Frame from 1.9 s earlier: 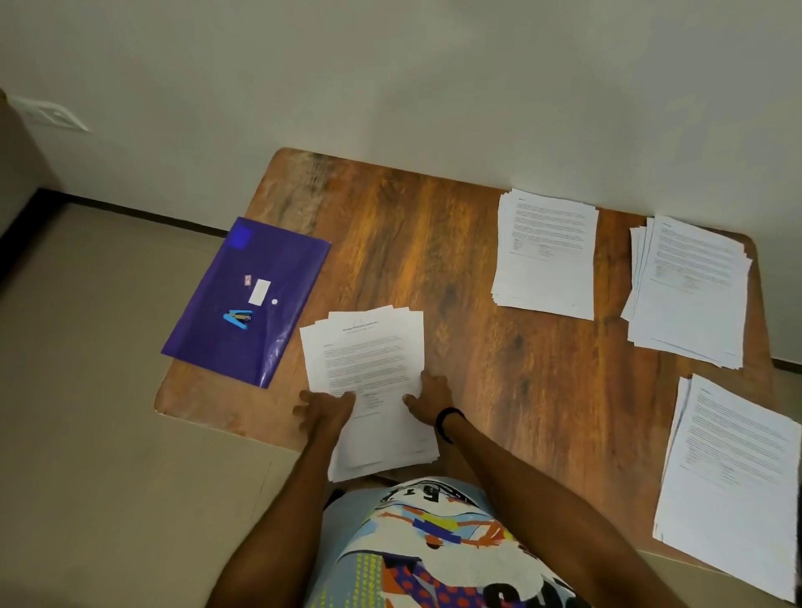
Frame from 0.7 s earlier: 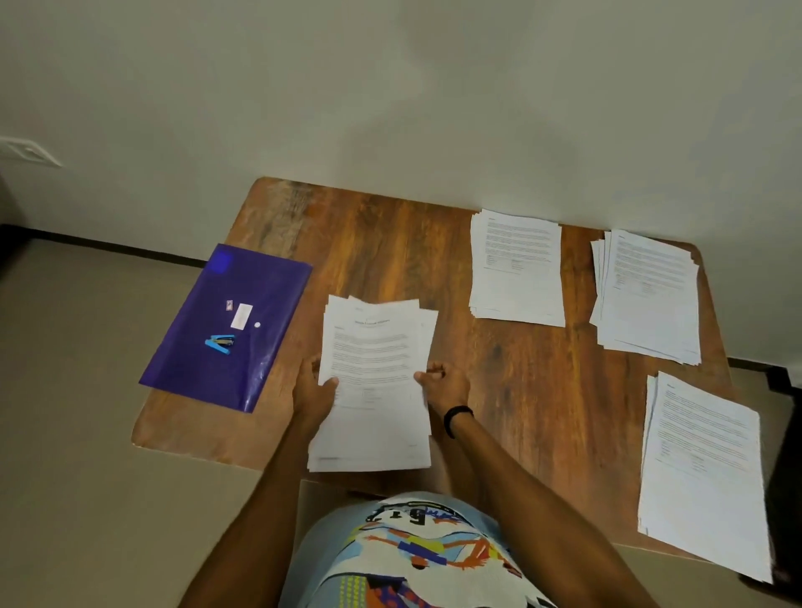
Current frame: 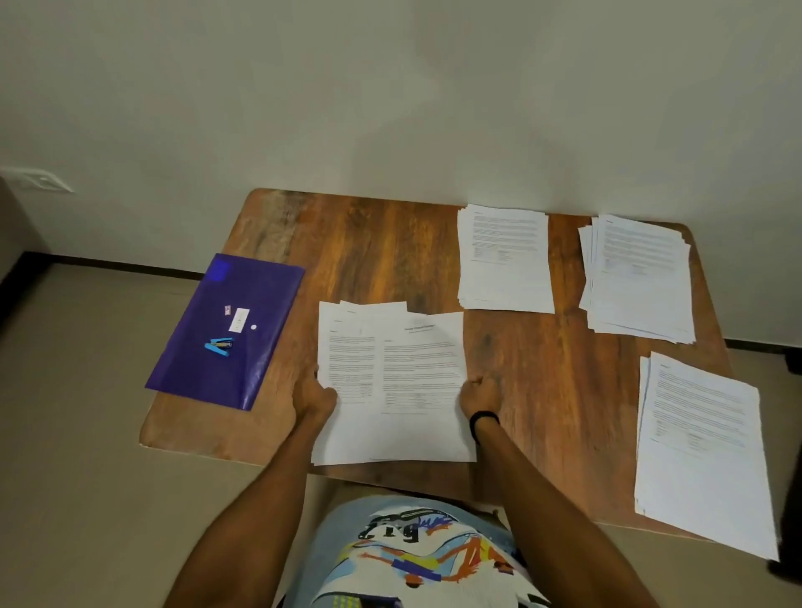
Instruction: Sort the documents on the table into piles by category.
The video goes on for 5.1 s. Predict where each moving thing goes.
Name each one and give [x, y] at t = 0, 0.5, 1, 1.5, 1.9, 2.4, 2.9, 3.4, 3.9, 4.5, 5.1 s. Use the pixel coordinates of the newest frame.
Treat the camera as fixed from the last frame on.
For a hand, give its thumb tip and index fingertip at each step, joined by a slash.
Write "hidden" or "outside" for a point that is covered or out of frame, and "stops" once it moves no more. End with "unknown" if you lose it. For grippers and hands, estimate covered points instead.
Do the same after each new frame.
printed sheet with title heading: [424, 387] [492, 401] [497, 392] stops
stack of printed sheets: [357, 382] [369, 382] [367, 384] [368, 384] [366, 382] [362, 385] [364, 380] [355, 382] [350, 385] [345, 387] [302, 372]
printed white sheet: hidden hidden hidden hidden hidden hidden hidden hidden hidden [376, 365] [380, 384]
left hand: [336, 384]/[330, 371] [374, 408]/[352, 380] [375, 427]/[355, 384] [374, 429]/[357, 382] [380, 384]/[351, 372] [345, 372]/[342, 377] [372, 374]/[360, 374] [356, 380]/[349, 382] [347, 385]/[347, 384] [346, 390]/[342, 388] [333, 371]/[311, 360]
right hand: [473, 389]/[468, 389] [545, 411]/[549, 407] [392, 403]/[409, 372] [398, 384]/[409, 379] [392, 384]/[392, 378] [396, 365]/[405, 336] [358, 352]/[366, 343] [360, 332]/[354, 357] [397, 358]/[399, 332] [391, 359]/[410, 322] [403, 366]/[414, 347]

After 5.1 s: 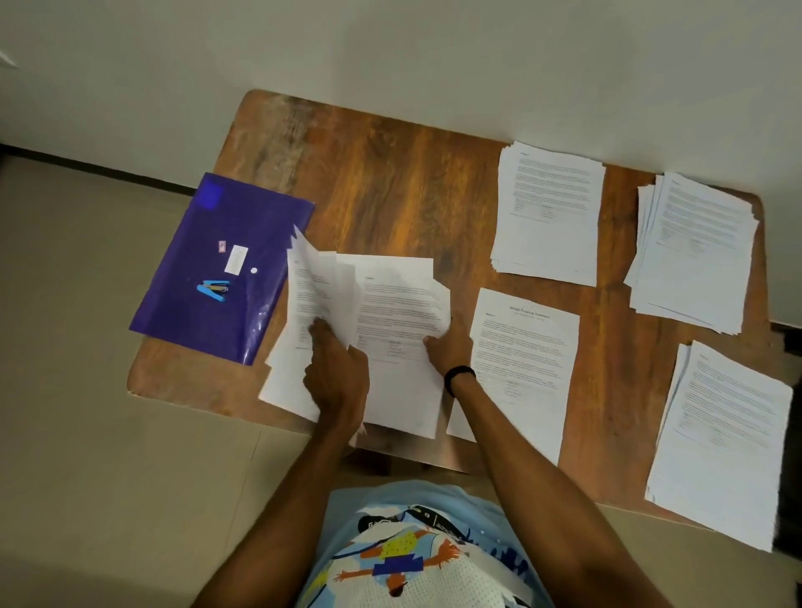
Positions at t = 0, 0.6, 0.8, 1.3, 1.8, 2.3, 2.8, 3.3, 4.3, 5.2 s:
printed sheet with title heading: [519, 372] [519, 372] [519, 372] [514, 371] [563, 357] [510, 371] [454, 380] [498, 374] [616, 418] [523, 382]
stack of printed sheets: [313, 332] [306, 356] stops
printed white sheet: [399, 351] [468, 361] [466, 370] [434, 381] [439, 379] [450, 378] hidden hidden hidden hidden
printed white sheet: hidden [397, 296] [397, 296] [397, 296] [397, 296] [397, 296] [397, 296] [396, 316] [503, 372] [516, 405]
left hand: [352, 339]/[325, 324] [429, 327]/[389, 310] [427, 342]/[424, 339] [395, 350]/[393, 351] [401, 349]/[397, 347] [415, 327]/[418, 338] [420, 345]/[419, 338] [425, 323]/[419, 299] [476, 371]/[438, 330] [460, 352]/[456, 351]
right hand: [426, 334]/[439, 313] [504, 359]/[503, 339] [520, 336]/[518, 341] [535, 335]/[593, 330] [630, 310]/[628, 313] [539, 343]/[533, 340] [497, 337]/[508, 341] [527, 363]/[527, 348] [654, 421]/[647, 398] [556, 362]/[559, 354]

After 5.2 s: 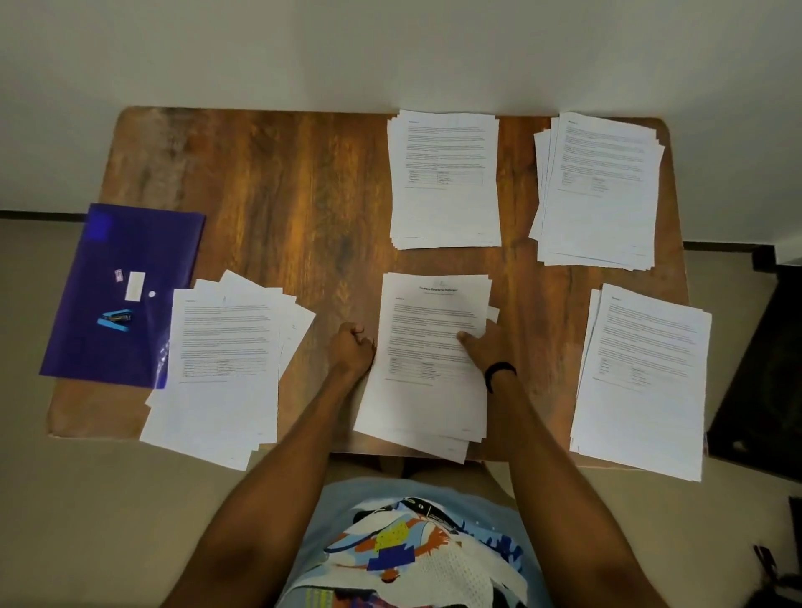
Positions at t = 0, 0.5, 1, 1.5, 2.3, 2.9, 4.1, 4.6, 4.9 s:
printed sheet with title heading: [429, 357] [437, 372] [444, 365] [474, 352] [493, 346] stops
stack of printed sheets: [219, 372] [219, 372] [219, 372] [219, 372] [225, 365] [218, 366] [214, 364] [241, 346] [241, 346]
printed white sheet: hidden hidden hidden hidden [266, 308] [246, 315] [310, 306] [385, 354] [402, 356]
left hand: [367, 338]/[364, 338] [409, 374]/[380, 344] [420, 372]/[390, 339] [381, 337]/[360, 329] [282, 368]/[227, 348] [257, 368]/[243, 359] [227, 331]/[218, 330] [314, 316]/[328, 317] [364, 341]/[364, 344]
right hand: [459, 332]/[465, 323] [465, 355]/[503, 332] [463, 331]/[497, 292] [439, 326]/[451, 306] [277, 338]/[310, 309] [255, 319]/[250, 325] [366, 295]/[383, 282] [409, 306]/[425, 315] [426, 323]/[417, 319]

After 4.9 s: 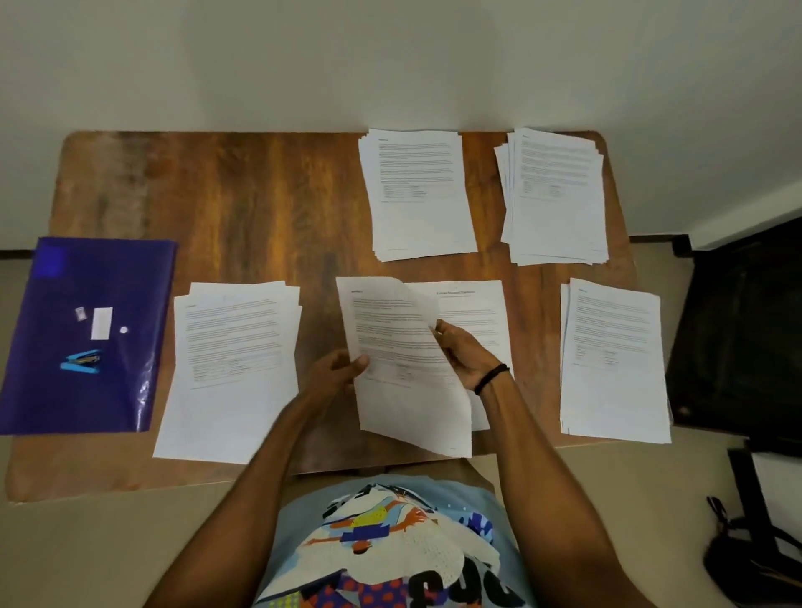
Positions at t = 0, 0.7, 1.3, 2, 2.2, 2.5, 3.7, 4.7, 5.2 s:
printed sheet with title heading: [476, 338] [454, 358] [448, 361] [451, 369] [452, 375] [478, 360] [393, 362] [460, 350] [460, 347]
printed white sheet: [406, 364] [362, 376] [359, 375] [354, 374] [352, 375] [348, 375] hidden hidden hidden
left hand: [372, 352]/[366, 357] [319, 372]/[308, 371] [317, 375]/[306, 373] [311, 376]/[300, 377] [309, 376]/[299, 377] [305, 375]/[296, 375] [361, 365]/[360, 358] [338, 353]/[318, 338] [291, 367]/[237, 344]
right hand: [425, 330]/[413, 327] [455, 328]/[493, 278] [460, 328]/[488, 313] [493, 330]/[479, 330] [474, 369]/[469, 354] [505, 351]/[501, 332] [408, 331]/[409, 323] [477, 345]/[489, 342] [286, 339]/[308, 312]

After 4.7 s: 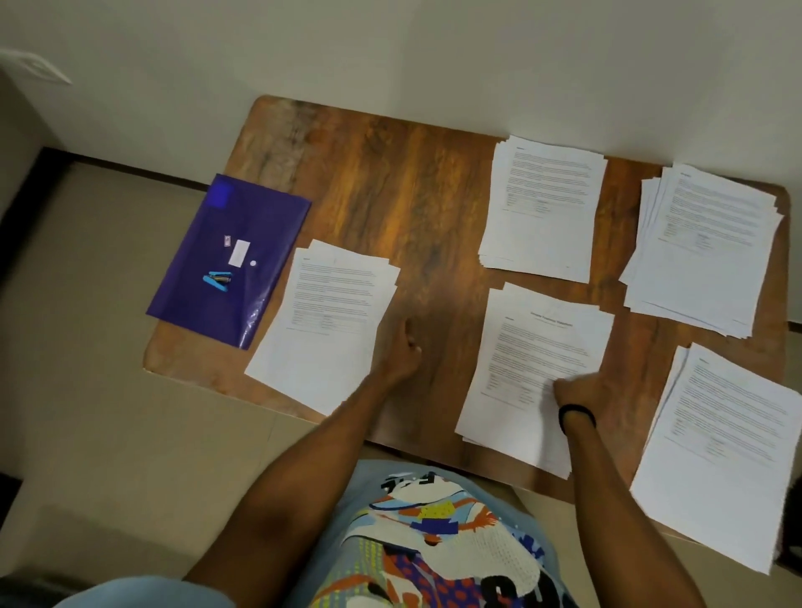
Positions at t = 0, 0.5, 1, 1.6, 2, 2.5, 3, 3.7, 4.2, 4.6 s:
stack of printed sheets: [326, 327] [323, 323] [305, 324] [302, 326] [302, 323] [293, 311] [316, 313] [306, 318] [314, 313] [298, 316]
printed white sheet: hidden hidden hidden [349, 302] [350, 311] [366, 326] [371, 324] [375, 332] [376, 327] [369, 326]
left hand: [418, 339]/[404, 319] [372, 337]/[334, 303] [349, 339]/[335, 305] [339, 297]/[327, 290] [333, 295]/[328, 295] [292, 287]/[296, 296] [316, 290]/[315, 301] [271, 290]/[275, 290] [317, 287]/[318, 291] [314, 305]/[305, 304]
right hand: [558, 378]/[572, 379] [375, 311]/[401, 294] [329, 299]/[339, 292] [330, 298]/[348, 292] [361, 308]/[358, 304] [404, 305]/[401, 306] [402, 297]/[430, 290] [392, 328]/[391, 332] [348, 331]/[349, 305] [386, 312]/[410, 294]

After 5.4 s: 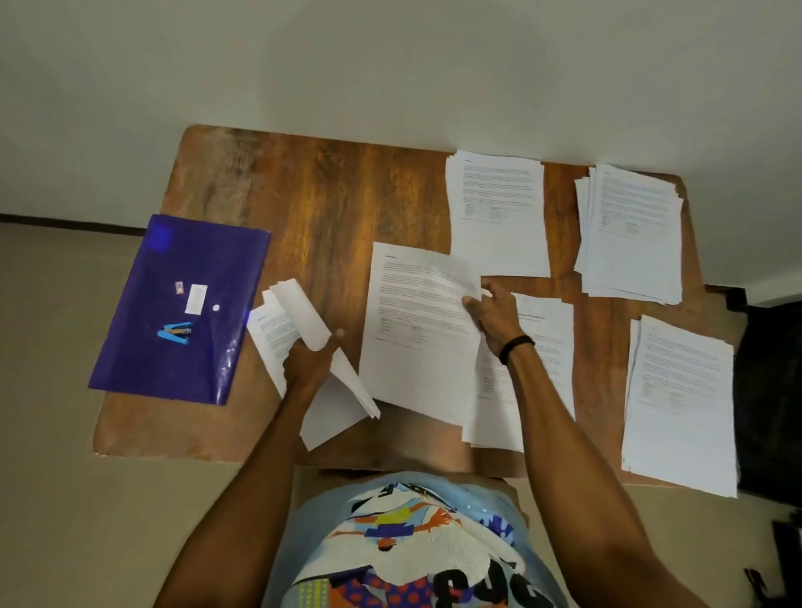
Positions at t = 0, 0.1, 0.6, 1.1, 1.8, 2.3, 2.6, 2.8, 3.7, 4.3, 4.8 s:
printed sheet with title heading: [526, 372] [526, 372] [526, 372] [508, 373] [571, 382] [485, 386] [492, 377] [504, 364] [526, 360] stops
stack of printed sheets: [311, 361] [314, 361] [324, 351] [324, 351] [324, 351] [324, 351] [324, 351] [324, 351] [320, 363] [311, 368] [306, 367]
printed white sheet: [421, 332] [437, 331] [474, 373] [441, 379] [444, 373] hidden hidden hidden hidden hidden hidden
printed white sheet: hidden hidden hidden hidden hidden hidden hidden hidden [361, 323] [368, 339] [434, 343]
left hand: [339, 330]/[318, 332] [344, 328]/[336, 340] [446, 329]/[435, 322] [403, 345]/[391, 340] [406, 343]/[394, 335] [478, 340]/[471, 350] [480, 343]/[481, 347] [482, 344]/[481, 344] [350, 395]/[312, 358] [348, 398]/[309, 359] [374, 351]/[341, 335]
right hand: [462, 302]/[467, 290] [477, 298]/[483, 286] [504, 329]/[512, 313] [520, 341]/[565, 291] [607, 356]/[581, 333] [510, 336]/[519, 316] [532, 309]/[557, 306] [532, 330]/[546, 321] [368, 315]/[370, 274] [372, 338]/[378, 333] [469, 338]/[471, 331]

